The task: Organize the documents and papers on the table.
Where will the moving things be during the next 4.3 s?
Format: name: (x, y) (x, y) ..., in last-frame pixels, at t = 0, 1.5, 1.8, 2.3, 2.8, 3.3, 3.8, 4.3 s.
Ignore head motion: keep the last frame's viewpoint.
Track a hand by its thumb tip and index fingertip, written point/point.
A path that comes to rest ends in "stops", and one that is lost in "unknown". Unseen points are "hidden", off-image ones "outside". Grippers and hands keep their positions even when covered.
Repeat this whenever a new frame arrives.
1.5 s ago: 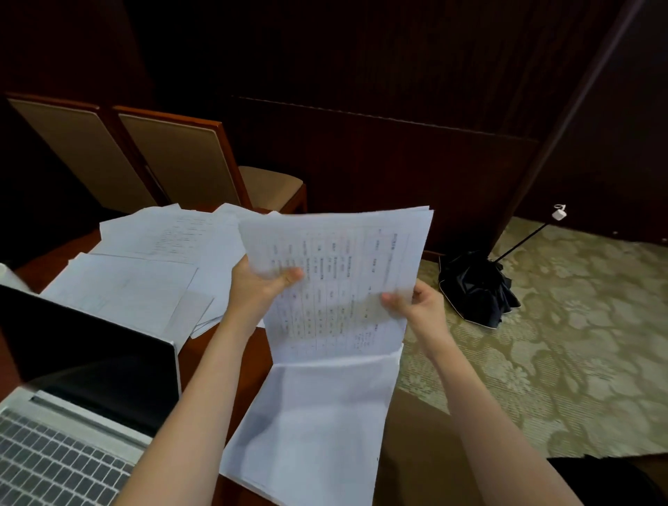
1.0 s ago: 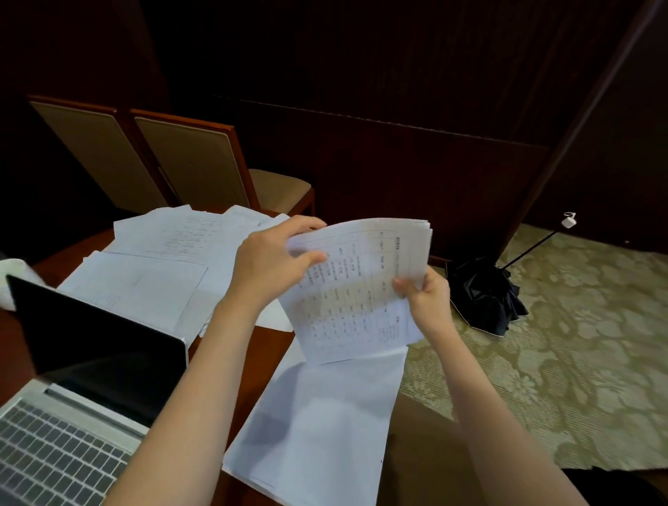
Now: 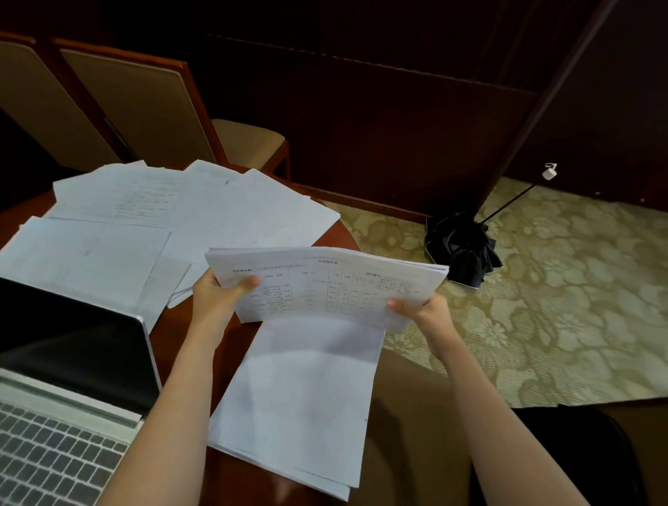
stack of papers with printed tables: (326, 287) (315, 360) (313, 371) (308, 380) stops
papers with round red seal: (256, 224) (256, 224) (256, 224) (256, 224) (256, 224) (247, 219) (253, 228) (298, 268)
left hand: (261, 276)/(247, 261) (266, 339)/(268, 335) (270, 355)/(265, 341) (258, 291)/(240, 294) (237, 260)/(243, 271) (242, 265)/(252, 260) (234, 258)/(222, 256) (253, 274)/(250, 279)
right hand: (385, 305)/(390, 287) (371, 337)/(368, 343) (367, 347)/(381, 356) (332, 284)/(329, 281) (288, 241)/(290, 246) (263, 238)/(270, 242) (288, 239)/(293, 241) (331, 284)/(325, 275)

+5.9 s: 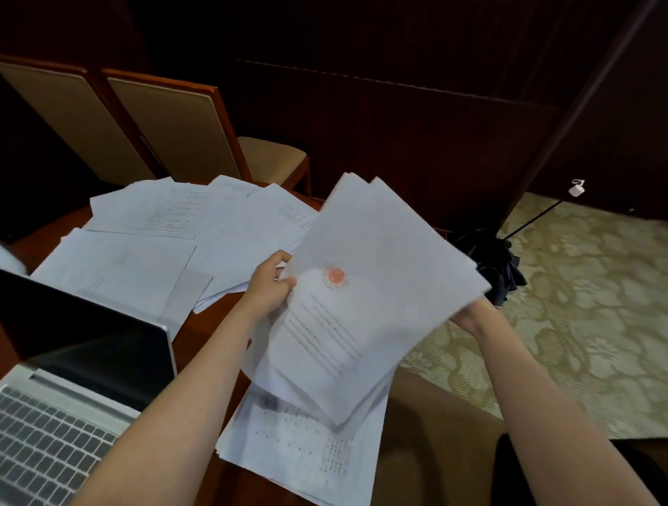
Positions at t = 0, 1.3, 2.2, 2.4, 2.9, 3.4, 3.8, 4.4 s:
papers with round red seal: (371, 297) (335, 266) (328, 390) (329, 390) (322, 385) stops
left hand: (293, 278)/(296, 268) (293, 255)/(273, 233) (296, 343)/(279, 331) (303, 345)/(280, 328) (269, 288)/(256, 275) (207, 286)/(181, 281) (186, 313)/(160, 317) (172, 312)/(148, 298)
right hand: (432, 266)/(422, 270) (370, 275)/(377, 267) (362, 367)/(392, 368) (356, 373)/(372, 369) (331, 294)/(332, 289) (254, 272)/(258, 277) (172, 279)/(180, 280) (197, 286)/(203, 284)

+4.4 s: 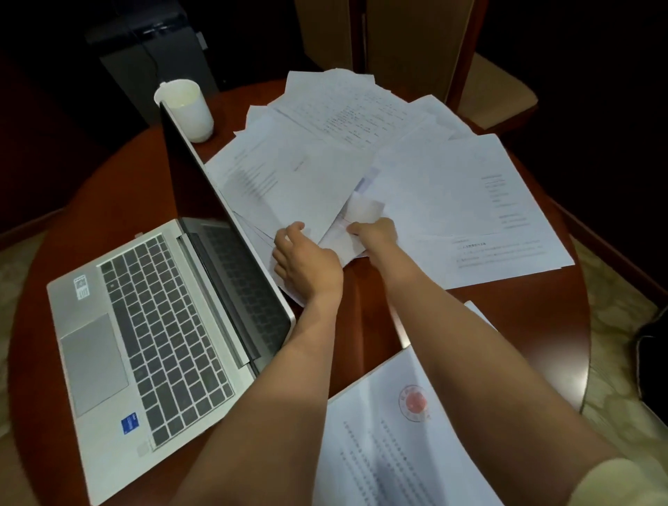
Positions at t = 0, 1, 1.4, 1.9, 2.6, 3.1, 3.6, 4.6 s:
bunch of mostly blank white papers: (292, 183) (334, 204) (358, 204) (440, 201) (455, 198) (478, 226) (507, 249) (529, 308)
papers with densely filled form: (344, 113) (344, 113) (344, 113) (344, 113) (340, 134) (356, 163) (369, 177) (379, 203)
loose spread of white sheets: (423, 188) (423, 188) (423, 188) (338, 174) (343, 188) (348, 219) (378, 237) (342, 282)
left hand: (310, 251)/(295, 222) (357, 250)/(353, 237) (404, 249)/(410, 243) (340, 227)/(314, 236) (390, 262)/(350, 239) (364, 276)/(372, 285) (371, 282)/(369, 291) (382, 339)/(401, 319)
right hand: (347, 231)/(353, 232) (411, 242)/(407, 239) (405, 225)/(416, 226) (465, 254)/(468, 248) (432, 257)/(431, 247) (498, 290)/(491, 287) (532, 329)/(533, 319) (592, 376)/(578, 346)

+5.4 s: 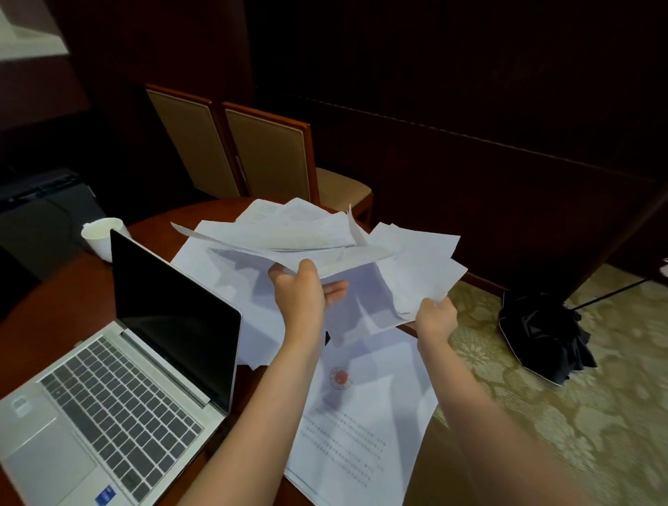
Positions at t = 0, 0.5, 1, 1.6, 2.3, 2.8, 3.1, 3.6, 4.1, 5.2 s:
bunch of mostly blank white papers: (360, 266) (394, 299) (392, 292) (387, 398) (400, 290) (387, 326) (383, 332) (386, 326) (392, 291) (364, 414)
left hand: (309, 263)/(292, 246) (356, 292)/(337, 270) (331, 303)/(337, 300) (301, 369)/(294, 371) (313, 305)/(304, 283) (319, 323)/(313, 306) (300, 307)/(296, 285) (314, 299)/(312, 280) (302, 317)/(288, 314) (317, 365)/(313, 363)
right hand: (428, 304)/(430, 292) (456, 352)/(457, 338) (457, 375)/(459, 365) (456, 372)/(446, 380) (460, 332)/(471, 313) (461, 364)/(472, 354) (475, 349)/(479, 337) (477, 344)/(474, 323) (425, 331)/(449, 335) (415, 420)/(449, 403)

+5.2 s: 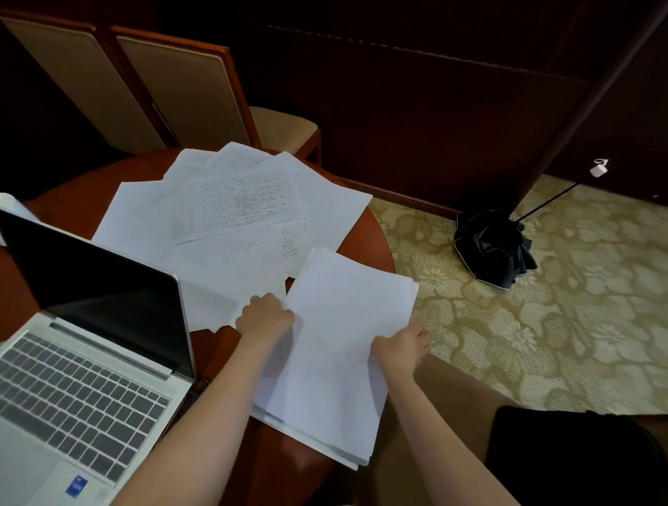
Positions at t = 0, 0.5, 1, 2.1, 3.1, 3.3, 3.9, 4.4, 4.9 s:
bunch of mostly blank white papers: (334, 349) (319, 403) stops
papers with densely filled form: (238, 200) (238, 200) (238, 200) (233, 213) (269, 227) (261, 225) (243, 235) (250, 231) (275, 252)
loose spread of white sheets: (235, 250) (235, 250) (230, 248) (206, 226) (235, 213) (225, 211) (216, 219) stops
left hand: (280, 314)/(276, 313) (262, 298)/(231, 298) (235, 293)/(226, 307) (209, 282)/(237, 276) (245, 277)/(231, 252) (226, 291)/(219, 275) (257, 300)/(228, 283) (255, 303)/(266, 265) (298, 280)/(304, 271)
right hand: (382, 345)/(412, 324) (366, 328)/(394, 293) (320, 314)/(315, 305) (298, 243)/(299, 235) (368, 288)/(358, 285) (390, 276)/(384, 273) (420, 291)/(414, 284) (411, 310)/(396, 314) (393, 311)/(382, 315)

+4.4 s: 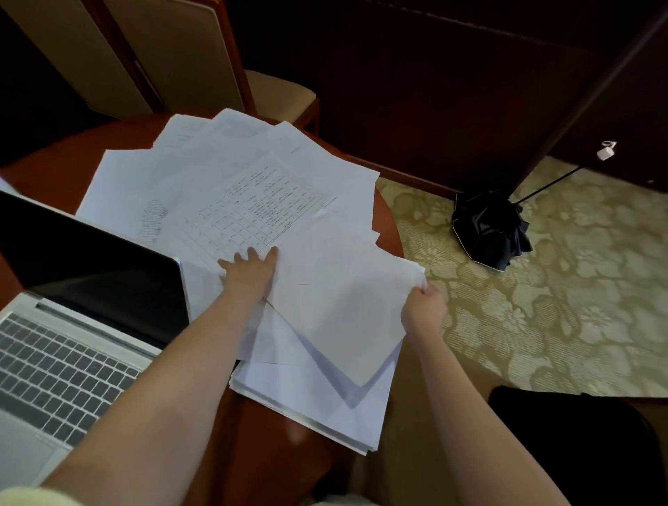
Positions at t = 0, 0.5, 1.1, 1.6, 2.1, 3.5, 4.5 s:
papers with densely filled form: (256, 209) (284, 234) (308, 269) (303, 266) (305, 265) (308, 281) (315, 190)
left hand: (258, 285)/(269, 245) (306, 263)/(311, 253) (335, 354)/(349, 286) (334, 353)/(343, 310) (319, 295)/(329, 285) (275, 271)/(266, 270) (266, 202)/(244, 183)
right hand: (422, 295)/(407, 299) (403, 296)/(392, 301) (383, 300)/(373, 300) (400, 278)/(394, 286) (396, 222)/(391, 221) (337, 249)/(336, 239) (360, 200)/(360, 183)

